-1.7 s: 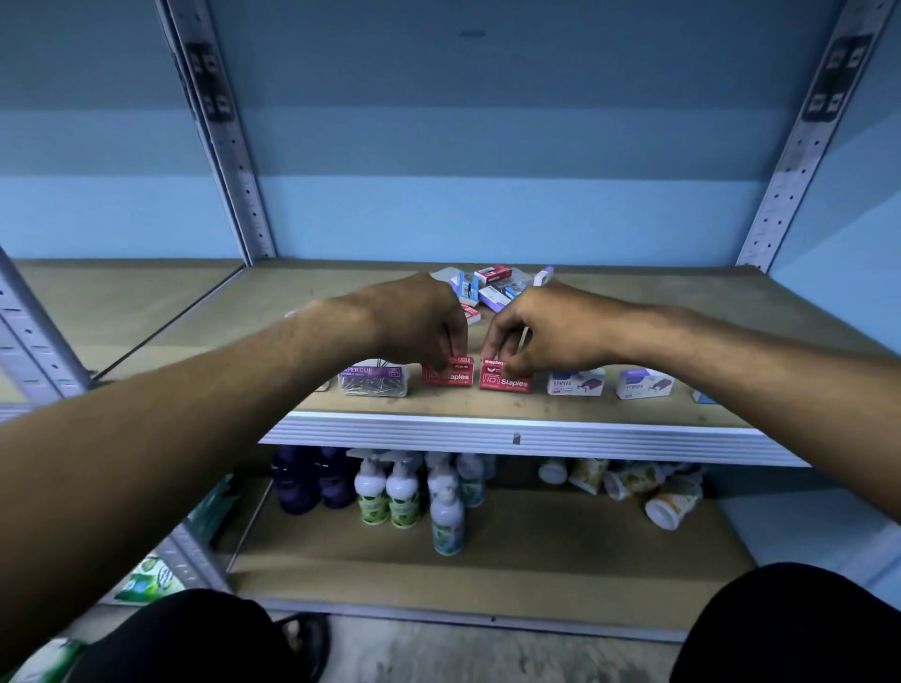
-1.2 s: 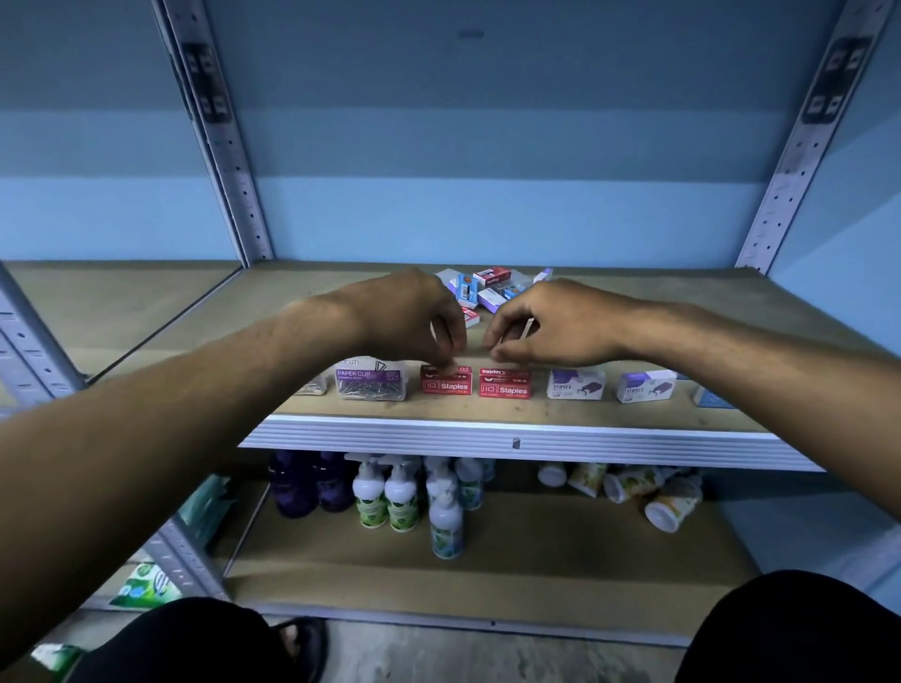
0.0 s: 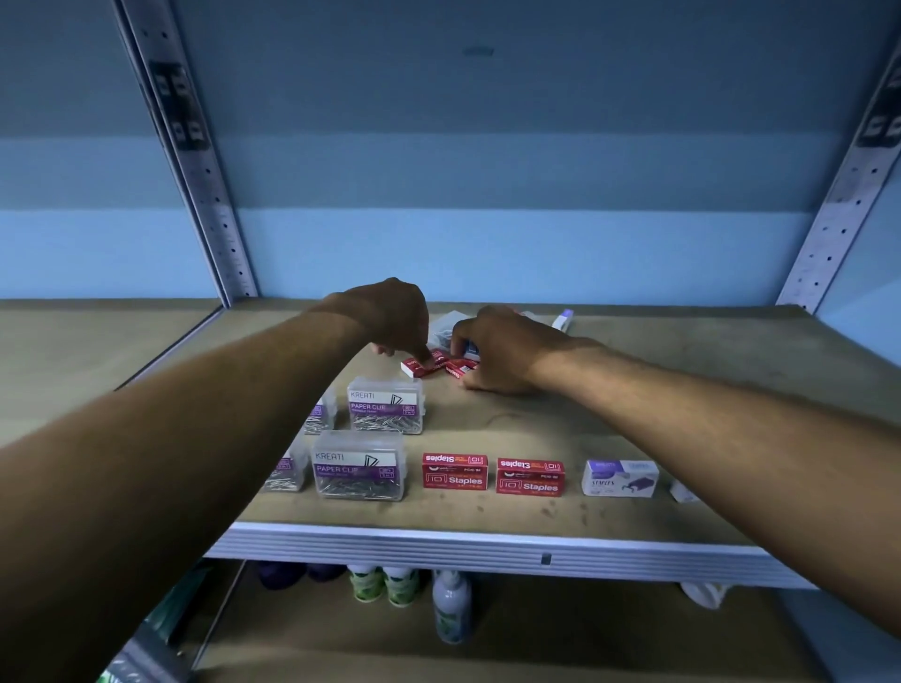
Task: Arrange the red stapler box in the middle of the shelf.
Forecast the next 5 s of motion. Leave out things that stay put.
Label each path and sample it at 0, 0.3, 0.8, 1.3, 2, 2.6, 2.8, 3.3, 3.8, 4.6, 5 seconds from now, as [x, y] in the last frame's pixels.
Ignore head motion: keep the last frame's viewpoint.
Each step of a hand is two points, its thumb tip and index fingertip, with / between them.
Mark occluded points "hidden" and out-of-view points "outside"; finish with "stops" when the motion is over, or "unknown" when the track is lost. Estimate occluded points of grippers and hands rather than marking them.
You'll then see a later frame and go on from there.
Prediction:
red staples box: [424, 365] [421, 366] [446, 333] [465, 355] [474, 406] [469, 426] [468, 425] [476, 417] [483, 407] [467, 425] [460, 429]
red staples box: [462, 369] [462, 368] [483, 362] [523, 371] [538, 423] [538, 423] [537, 423] [537, 424] [540, 425] [530, 433] [529, 435]
left hand: [436, 358]/[414, 349] [441, 372]/[416, 361] [431, 342]/[426, 341] [471, 347]/[469, 340] [473, 410]/[475, 392] [474, 432]/[472, 412] [482, 432]/[480, 410] [509, 425]/[506, 390] [487, 383]/[475, 379] [475, 417]/[479, 412] [484, 413]/[480, 402]
right hand: [459, 379]/[452, 356] [467, 377]/[452, 358] [499, 352]/[484, 354] [533, 363]/[516, 360] [545, 414]/[528, 406] [546, 415]/[527, 407] [546, 416]/[527, 408] [548, 418]/[529, 411] [547, 416]/[529, 411] [533, 426]/[521, 422] [532, 399]/[526, 408]

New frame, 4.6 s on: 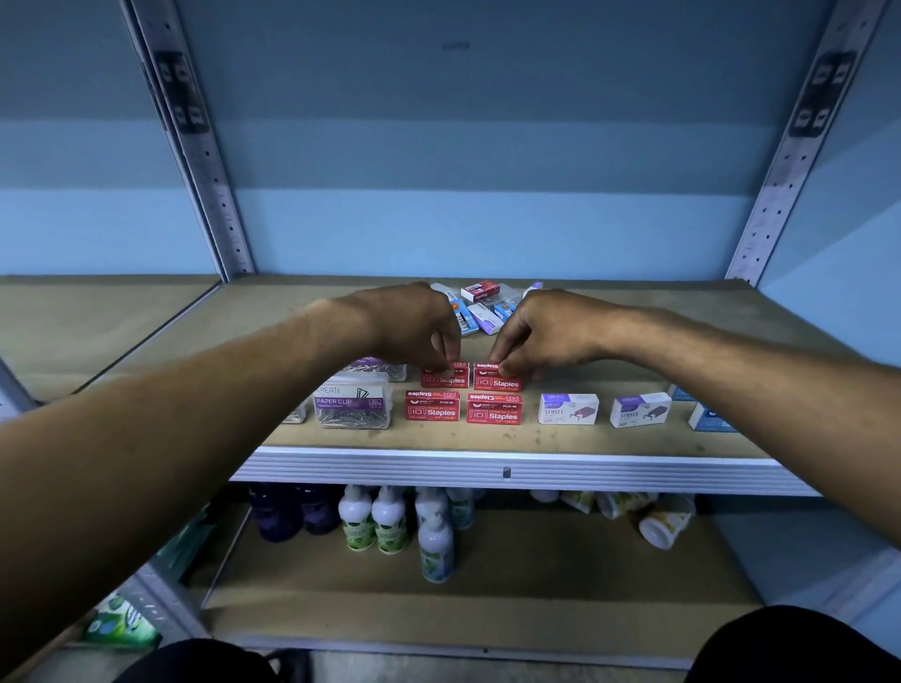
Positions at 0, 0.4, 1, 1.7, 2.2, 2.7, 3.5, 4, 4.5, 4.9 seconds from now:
blue staples box: [466, 320] [466, 320] [466, 320] [466, 319] [473, 321] [478, 348] [484, 353] [565, 335] [658, 346] [671, 364]
blue staples box: [503, 310] [503, 310] [503, 310] [508, 310] [533, 317] [541, 346] [544, 353] [642, 341] [735, 356] [741, 366]
left hand: [450, 363]/[455, 360] [457, 358]/[455, 352] [450, 326]/[478, 294] [456, 321]/[469, 307] [475, 303]/[465, 308] [479, 333]/[474, 335] [490, 347]/[503, 339] [574, 322]/[587, 316] [668, 339]/[681, 328] [686, 361]/[698, 347]
right hand: [499, 371]/[490, 368] [499, 348]/[494, 356] [507, 324]/[493, 285] [512, 321]/[496, 302] [551, 303]/[516, 311] [550, 330]/[519, 336] [544, 347]/[526, 341] [648, 332]/[628, 325] [746, 352]/[723, 343] [757, 362]/[736, 352]

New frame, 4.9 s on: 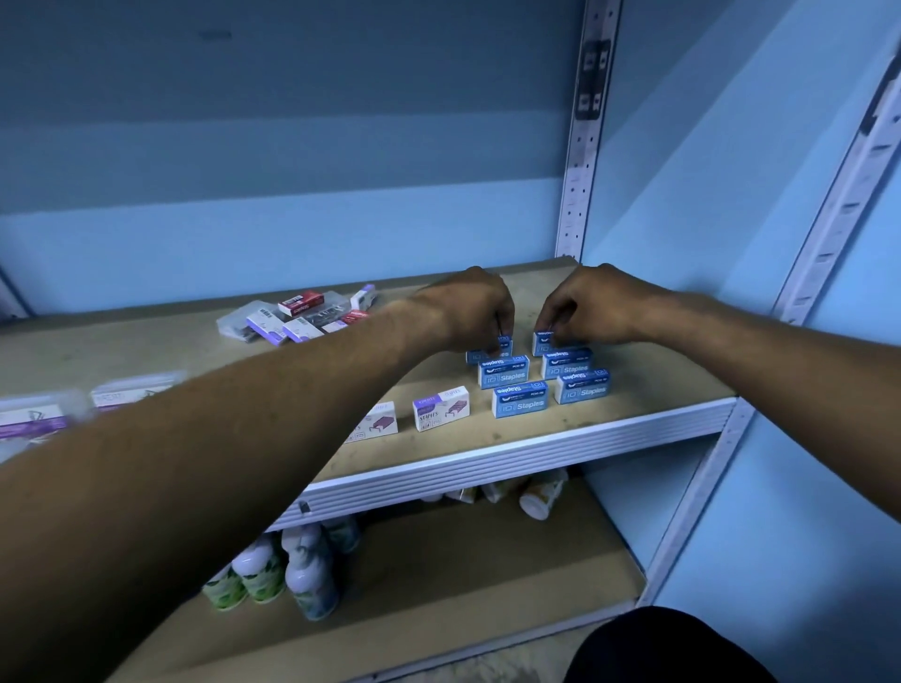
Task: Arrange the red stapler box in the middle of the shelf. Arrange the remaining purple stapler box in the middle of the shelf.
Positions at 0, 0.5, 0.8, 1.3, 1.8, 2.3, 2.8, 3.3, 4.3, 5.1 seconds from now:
purple and white staples box: [301, 330] [301, 330] [301, 330] [301, 330] [301, 330] [303, 335] [296, 337] [293, 349] [284, 357] [316, 359]
purple and white staples box: [335, 327] [335, 327] [335, 327] [335, 327] [333, 331] [339, 329] [350, 324] [371, 348] [376, 352] [391, 352]
left hand: [495, 347]/[506, 332] [469, 334]/[477, 315] [382, 325]/[393, 311] [276, 343]/[292, 316] [273, 346]/[297, 307] [302, 338]/[308, 318] [293, 348]/[289, 324] [286, 362]/[284, 334] [288, 351]/[305, 349] [311, 356]/[313, 348]
right hand: [556, 338]/[540, 331] [534, 321]/[522, 321] [482, 320]/[476, 319] [402, 327]/[394, 323] [333, 344]/[334, 323] [339, 342]/[341, 327] [354, 322]/[357, 317] [383, 343]/[375, 346] [375, 348]/[364, 343] [393, 348]/[379, 339]

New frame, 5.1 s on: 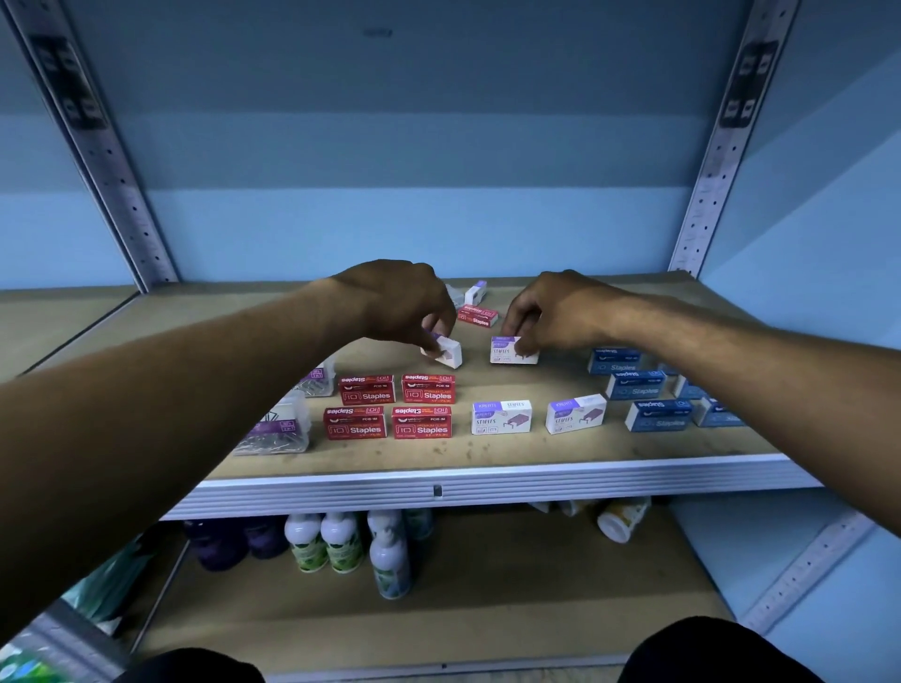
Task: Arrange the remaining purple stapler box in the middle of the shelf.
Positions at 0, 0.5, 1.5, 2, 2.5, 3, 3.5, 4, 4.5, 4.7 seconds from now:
purple and white staples box: [442, 349] [490, 373] [498, 385] stops
purple and white staples box: [514, 351] [557, 372] [565, 384] stops
red staples box: [428, 287] [428, 287] [428, 287] [428, 287] [423, 294] [432, 302] [434, 328] [442, 341] [436, 350] [435, 349]
red staples box: [477, 315] [477, 315] [477, 315] [477, 315] [470, 317] [478, 312] [497, 338] [503, 349] [504, 346] [509, 331]
left hand: [440, 346]/[440, 338] [498, 371]/[490, 355] [421, 334]/[443, 296] [410, 316]/[416, 277] [422, 318]/[427, 290] [441, 327]/[440, 295] [468, 322]/[415, 329] [479, 335]/[429, 333] [479, 346]/[419, 338] [465, 351]/[429, 337]
right hand: [518, 347]/[503, 336] [560, 372]/[545, 361] [524, 322]/[518, 291] [477, 325]/[470, 293] [475, 324]/[463, 317] [469, 318]/[471, 310] [493, 326]/[484, 328] [517, 360]/[495, 338] [508, 356]/[495, 339] [497, 342]/[491, 331]

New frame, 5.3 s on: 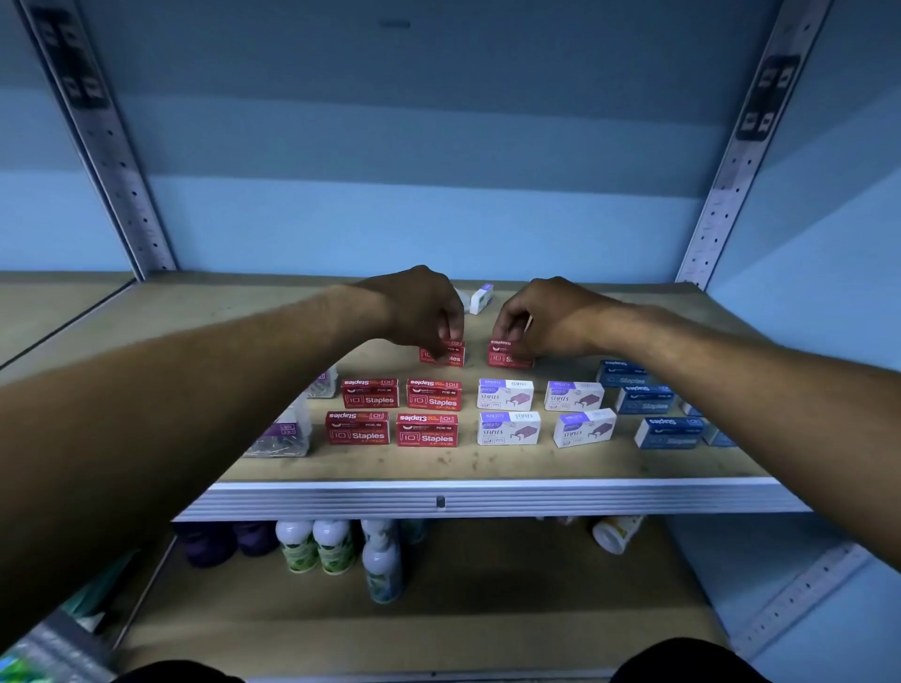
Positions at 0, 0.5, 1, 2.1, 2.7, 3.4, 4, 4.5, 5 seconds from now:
red staples box: [442, 353] [415, 345] [373, 359] [373, 368] stops
red staples box: [510, 355] [484, 350] [440, 361] [437, 368] stops
purple and white staples box: [396, 320] [396, 320] [396, 320] [396, 320] [397, 314] [400, 318] [406, 336] [405, 338] [415, 322]
purple and white staples box: [480, 299] [480, 299] [480, 299] [480, 299] [479, 302] [478, 316] [493, 332] [493, 334] [497, 323]
left hand: [445, 351]/[456, 339] [417, 335]/[429, 330] [374, 354]/[385, 346] [363, 338]/[384, 296] [388, 329]/[408, 298] [392, 337]/[398, 303] [404, 353]/[410, 321] [412, 344]/[414, 323] [424, 327]/[431, 309]
right hand: [516, 345]/[496, 339] [487, 342]/[471, 335] [439, 354]/[426, 344] [477, 316]/[464, 268] [488, 309]/[463, 279] [483, 317]/[474, 310] [504, 337]/[485, 330] [503, 336]/[486, 330] [502, 328]/[487, 315]

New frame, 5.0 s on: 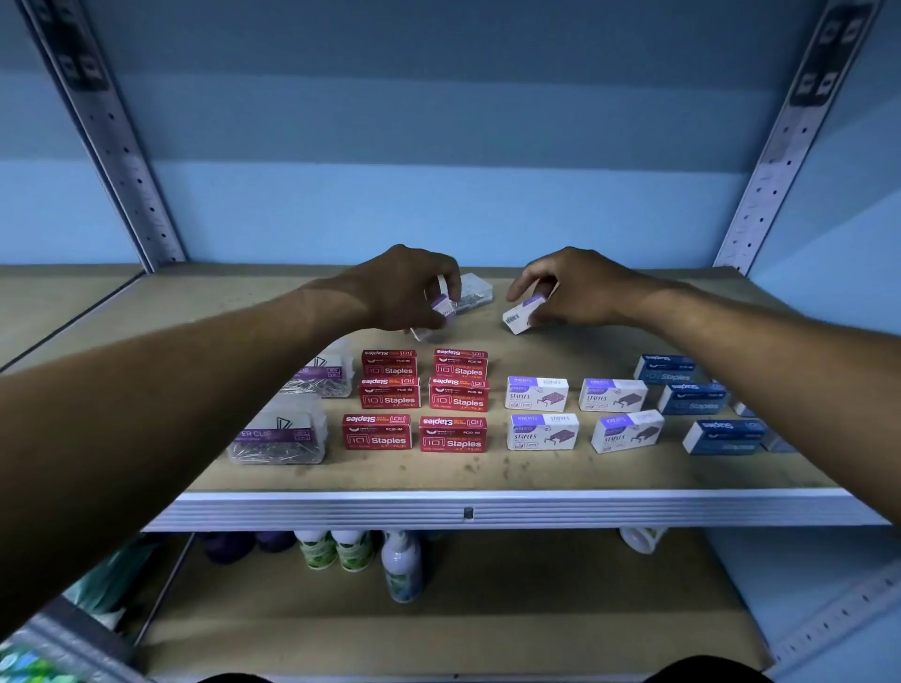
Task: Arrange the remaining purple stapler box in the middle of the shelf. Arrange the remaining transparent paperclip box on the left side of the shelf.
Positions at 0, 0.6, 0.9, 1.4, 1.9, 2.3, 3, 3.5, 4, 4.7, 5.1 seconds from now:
purple and white staples box: [435, 314] [425, 343] [430, 338] [432, 334] [437, 338] [450, 311] [527, 354] [528, 361] stops
purple and white staples box: [524, 314] [535, 331] [537, 330] [544, 331] [542, 332] [551, 328] [602, 361] stops
transparent paperclip box: [386, 291] [386, 291] [386, 291] [386, 291] [386, 291] [386, 291] [386, 291] [386, 291] [391, 290] [398, 289] [408, 291]
left hand: [444, 320]/[452, 300] [441, 324]/[443, 330] [442, 297]/[463, 302] [430, 343]/[449, 340] [444, 341]/[452, 329] [460, 314]/[466, 298] [547, 357]/[545, 340] [545, 365]/[546, 346] [436, 312]/[435, 296] [404, 310]/[394, 271] [408, 312]/[403, 275]
right hand: [529, 320]/[512, 306] [542, 324]/[526, 326] [545, 306]/[521, 302] [547, 333]/[527, 308] [549, 333]/[520, 322] [557, 328]/[532, 316] [608, 364]/[585, 346] [601, 366]/[577, 352] [555, 338]/[533, 314] [481, 304]/[445, 266] [465, 311]/[444, 272]

